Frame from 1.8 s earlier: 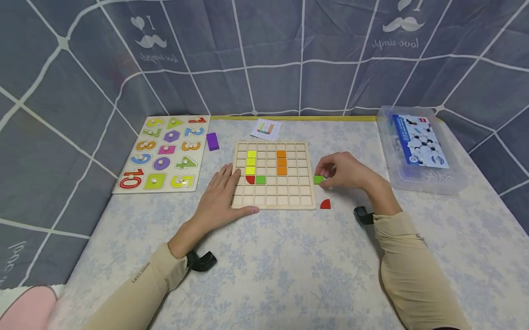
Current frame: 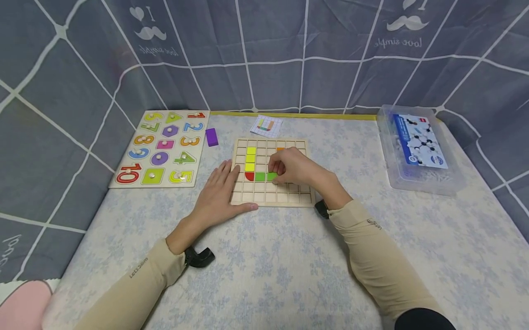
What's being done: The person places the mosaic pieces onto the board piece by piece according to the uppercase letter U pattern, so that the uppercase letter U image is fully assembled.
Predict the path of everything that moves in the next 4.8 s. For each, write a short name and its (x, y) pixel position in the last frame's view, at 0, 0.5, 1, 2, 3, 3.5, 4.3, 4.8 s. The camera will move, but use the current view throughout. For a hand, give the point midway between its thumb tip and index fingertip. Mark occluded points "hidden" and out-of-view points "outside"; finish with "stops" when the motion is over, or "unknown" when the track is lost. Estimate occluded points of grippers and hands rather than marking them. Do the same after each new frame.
red quarter-circle mosaic tile: (325, 203) (325, 203) (325, 203) (323, 202) (324, 201) (319, 186) (280, 177) (280, 178)
right hand: (269, 179) (269, 179) (290, 182) (320, 201) (323, 201) (313, 184) (280, 173) (280, 175)

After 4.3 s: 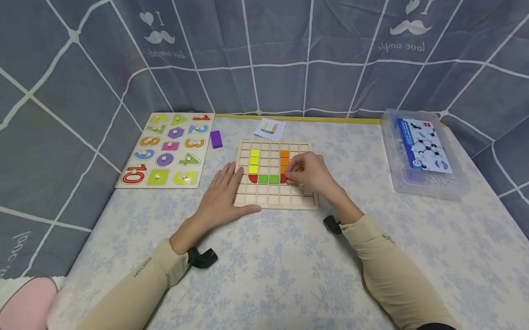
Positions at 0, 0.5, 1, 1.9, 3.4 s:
right hand: (283, 175) (284, 177) (279, 170) (281, 174) (250, 183)

